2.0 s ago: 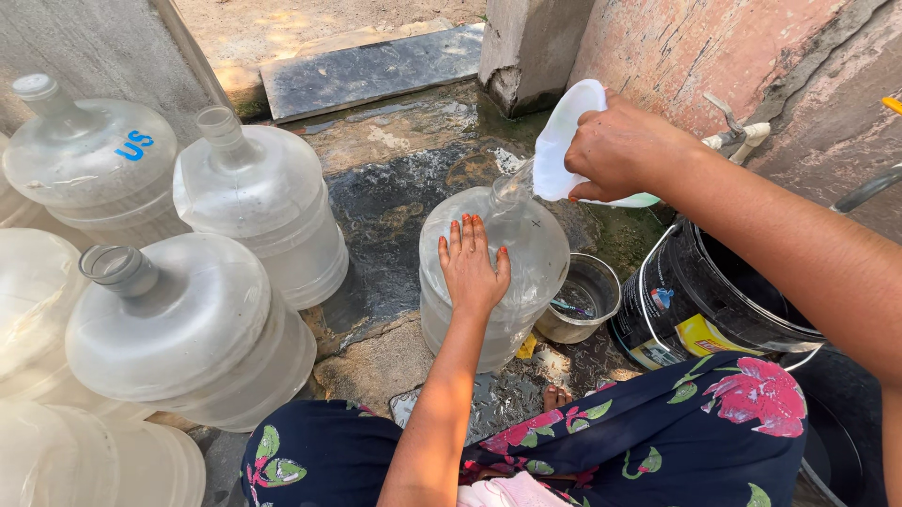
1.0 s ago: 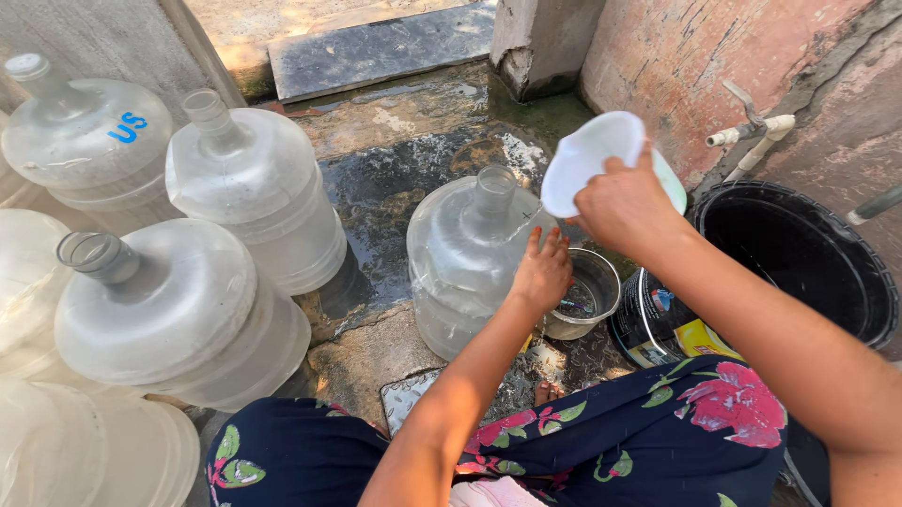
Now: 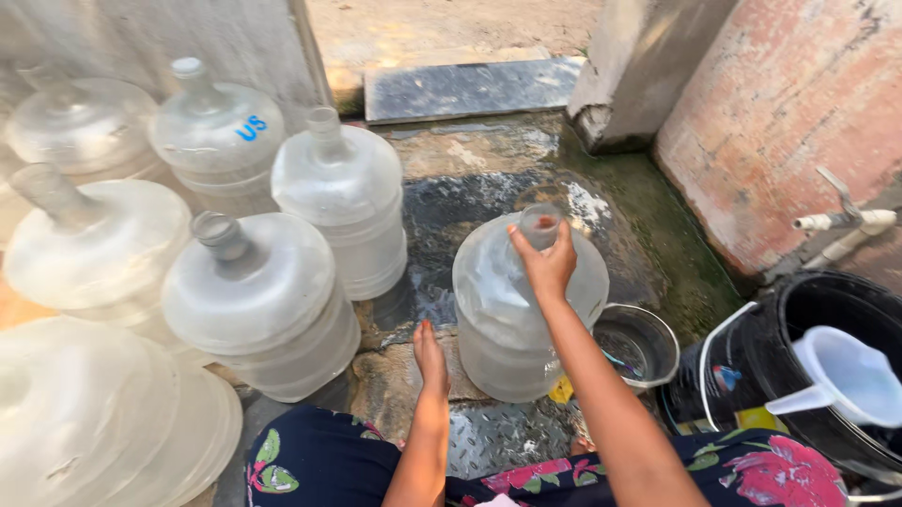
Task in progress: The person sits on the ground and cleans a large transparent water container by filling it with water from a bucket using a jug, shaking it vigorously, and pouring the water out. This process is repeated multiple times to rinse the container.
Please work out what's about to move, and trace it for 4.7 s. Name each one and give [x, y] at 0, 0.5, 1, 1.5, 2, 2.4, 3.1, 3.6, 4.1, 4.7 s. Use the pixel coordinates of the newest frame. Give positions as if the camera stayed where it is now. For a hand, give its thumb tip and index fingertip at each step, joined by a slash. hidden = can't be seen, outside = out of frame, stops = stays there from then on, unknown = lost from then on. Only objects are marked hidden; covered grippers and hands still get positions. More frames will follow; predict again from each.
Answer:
large transparent water container: [526, 303] [573, 253] [595, 242] [555, 244] [542, 181] [509, 249] [518, 227] [546, 205] [498, 277] [532, 205]
left hand: [425, 322]/[425, 317] [433, 307]/[452, 315] [429, 305]/[443, 300] [440, 205]/[395, 186] [375, 190]/[354, 145] [381, 193]/[368, 206] [360, 197]/[363, 203] [281, 194]/[335, 207] [366, 203]/[355, 233] [317, 207]/[350, 189]
right hand: [505, 238]/[537, 223] [638, 116]/[694, 74] [703, 129]/[758, 76] [763, 266]/[709, 301] [738, 251]/[709, 247] [673, 285]/[651, 298] [689, 270]/[671, 278] [765, 253]/[735, 253] [667, 288]/[647, 307] [715, 244]/[687, 249]

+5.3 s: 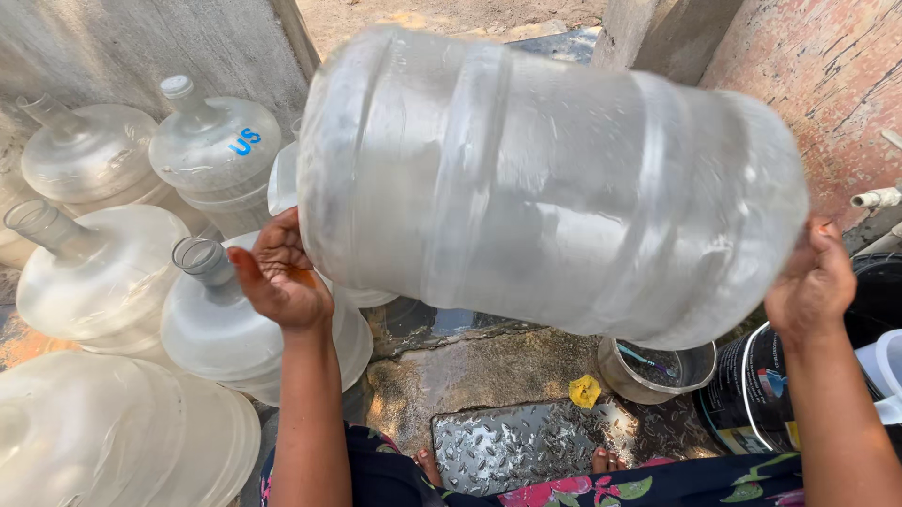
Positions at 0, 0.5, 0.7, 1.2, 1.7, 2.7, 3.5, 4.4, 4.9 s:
large transparent water container: [550, 190] [522, 288] [518, 297] [533, 218] [511, 259] [533, 202] [501, 247] [514, 296] [573, 238]
left hand: [250, 249]/[316, 219] [392, 238]/[369, 245] [403, 248]/[374, 252] [332, 248]/[348, 216] [363, 248]/[344, 248] [267, 232]/[275, 203] [365, 234]/[343, 228] [413, 238]/[365, 234] [651, 175]/[566, 73]
right hand: [807, 243]/[785, 234] [721, 282]/[701, 308] [713, 270]/[695, 298] [770, 243]/[738, 238] [742, 260]/[719, 274] [796, 239]/[770, 231] [732, 260]/[707, 271] [724, 292]/[697, 299] [627, 327]/[604, 311]

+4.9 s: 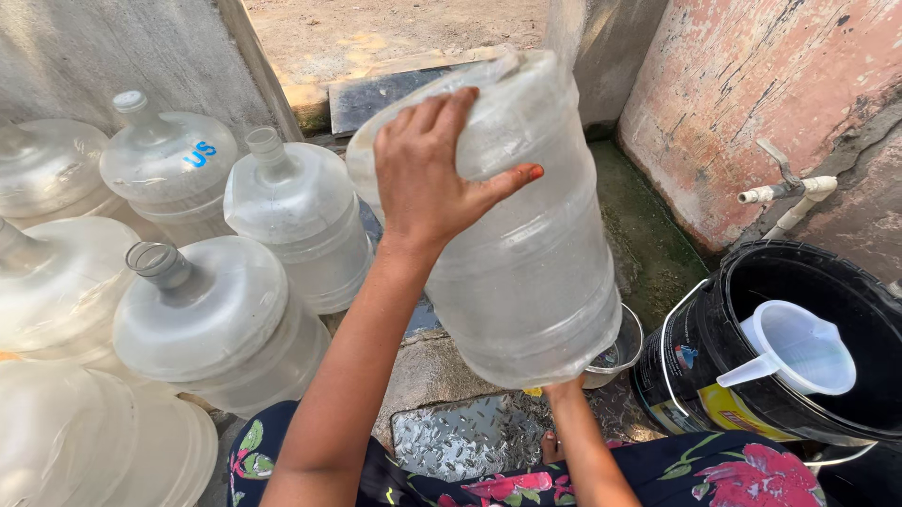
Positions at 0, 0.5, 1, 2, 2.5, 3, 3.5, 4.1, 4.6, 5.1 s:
large transparent water container: [507, 232] [539, 179] [625, 184] [661, 161] [678, 156] [685, 157] [708, 183] [670, 147] [716, 153] [613, 146]
left hand: [544, 168]/[472, 88] [602, 143]/[571, 33] [428, 237]/[394, 166] [636, 290]/[619, 268] [631, 301]/[622, 280] [641, 292]/[631, 269] [648, 297]/[637, 273] [655, 271]/[626, 249] [649, 291]/[634, 267] [659, 259]/[639, 240]
right hand: [567, 314]/[549, 302] [532, 273]/[509, 263] [560, 292]/[532, 276] [638, 293]/[618, 279] [627, 282]/[613, 265] [630, 283]/[617, 266] [655, 278]/[636, 259] [633, 280]/[621, 265] [638, 274]/[622, 261] [684, 303]/[763, 280]

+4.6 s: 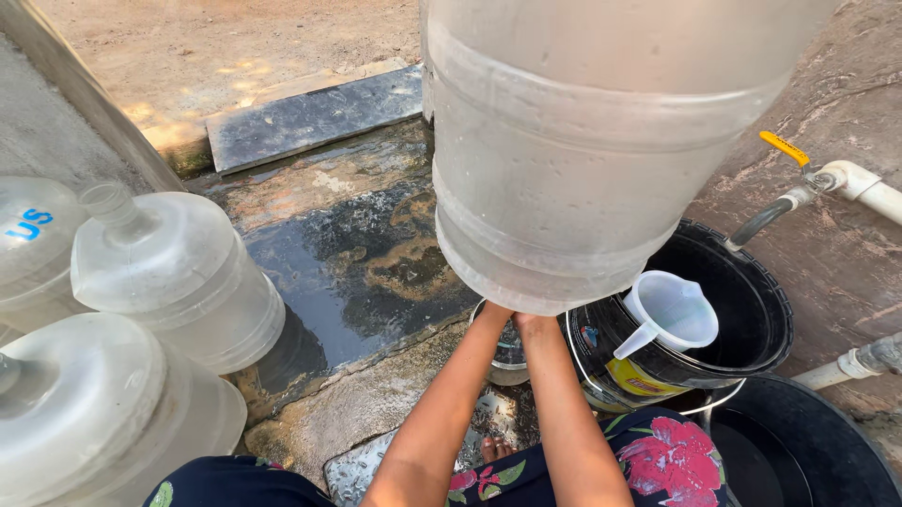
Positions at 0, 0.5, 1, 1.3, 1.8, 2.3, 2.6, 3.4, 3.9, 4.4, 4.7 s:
large transparent water container: [585, 134] [487, 138] [386, 249] [395, 295] [389, 306] [386, 318] stops
white plastic jug: [671, 311] [671, 311] [683, 310] [701, 326] [670, 271] [492, 240] [375, 258] [379, 221] [391, 188] [434, 190] [678, 283]
left hand: [543, 276]/[528, 253] [544, 244]/[526, 228] [395, 191]/[432, 182] [368, 237]/[413, 214] [368, 250]/[418, 228] [324, 245]/[350, 279] [353, 216]/[378, 207] [372, 238]/[384, 229] [371, 242]/[384, 236] [375, 272]/[367, 256] [345, 313]/[330, 310]
right hand: [536, 258]/[521, 248] [577, 281]/[640, 248] [674, 320]/[676, 301] [651, 332]/[648, 326] [661, 302]/[683, 299] [532, 268]/[552, 247] [427, 276]/[448, 246] [431, 248]/[442, 221] [434, 230]/[438, 215] [470, 232]/[481, 223] [676, 279]/[705, 302]

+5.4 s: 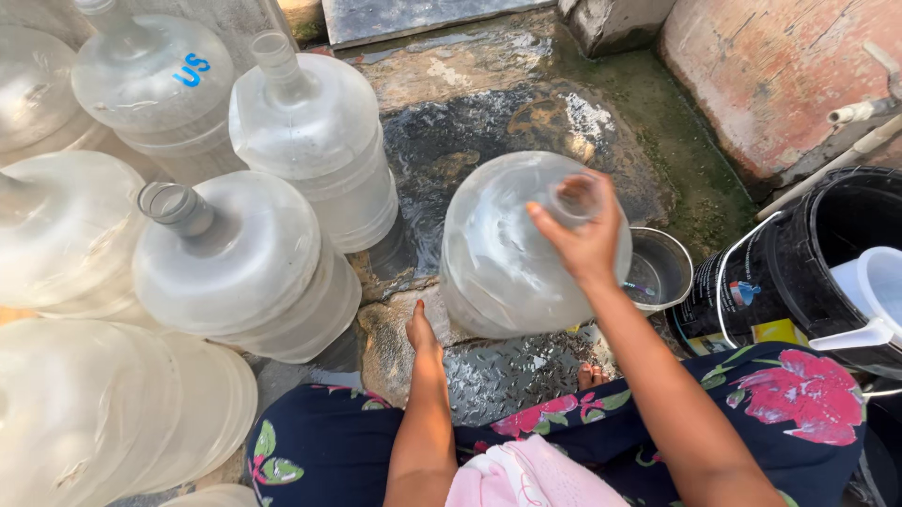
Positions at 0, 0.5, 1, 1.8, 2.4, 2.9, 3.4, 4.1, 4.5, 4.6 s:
large transparent water container: [528, 246] [509, 174] [529, 147] [529, 123] [502, 245] [512, 215] [526, 141] [504, 231] [545, 177] [515, 218]
left hand: [421, 294]/[427, 297] [370, 283]/[384, 263] [340, 232]/[345, 206] [299, 162]/[296, 99] [394, 185]/[351, 186] [351, 168]/[362, 190] [246, 176]/[293, 144] [352, 159]/[345, 198] [311, 169]/[337, 153] [376, 174]/[345, 179]
right hand: [542, 202]/[580, 172] [658, 94]/[690, 40] [831, 93]/[822, 96] [755, 198]/[731, 192] [700, 225]/[677, 250] [694, 220]/[673, 239] [758, 201]/[739, 192] [698, 226]/[675, 240] [760, 201]/[730, 193] [711, 217]/[685, 226]

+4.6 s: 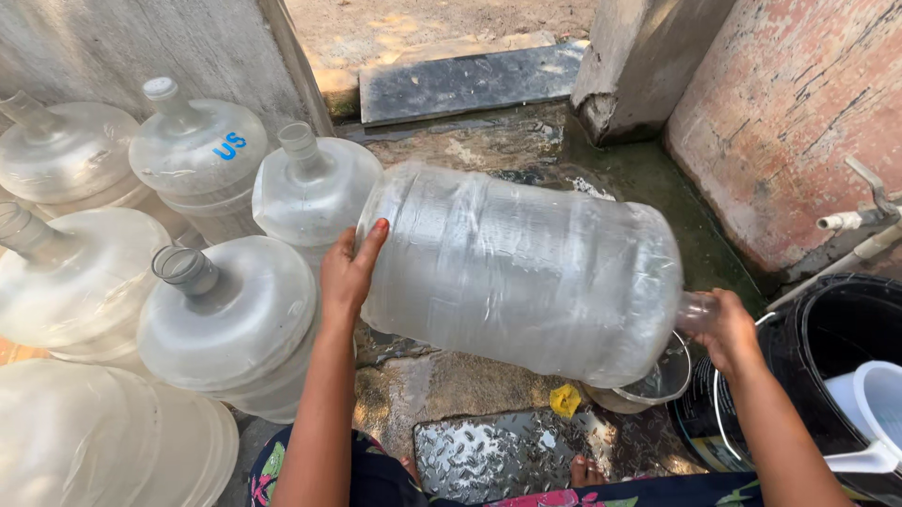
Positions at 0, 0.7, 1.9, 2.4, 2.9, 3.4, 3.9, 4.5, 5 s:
large transparent water container: [519, 275] [547, 194] [501, 302] [558, 183] [635, 209] [654, 178] [583, 157] [707, 183] [719, 138]
left hand: [384, 229]/[358, 230] [341, 238]/[338, 203] [410, 247]/[371, 255] [496, 182]/[376, 77] [767, 258]/[692, 113] [626, 184]/[599, 35] [562, 319]/[552, 292] [679, 303]/[659, 282] [705, 289]/[677, 266]
right hand: [718, 288]/[693, 294] [764, 263]/[736, 247] [681, 314]/[663, 328] [688, 285]/[662, 273] [597, 276]/[576, 260] [577, 287]/[558, 268] [593, 295]/[577, 275] [673, 310]/[651, 296] [675, 291]/[659, 273]

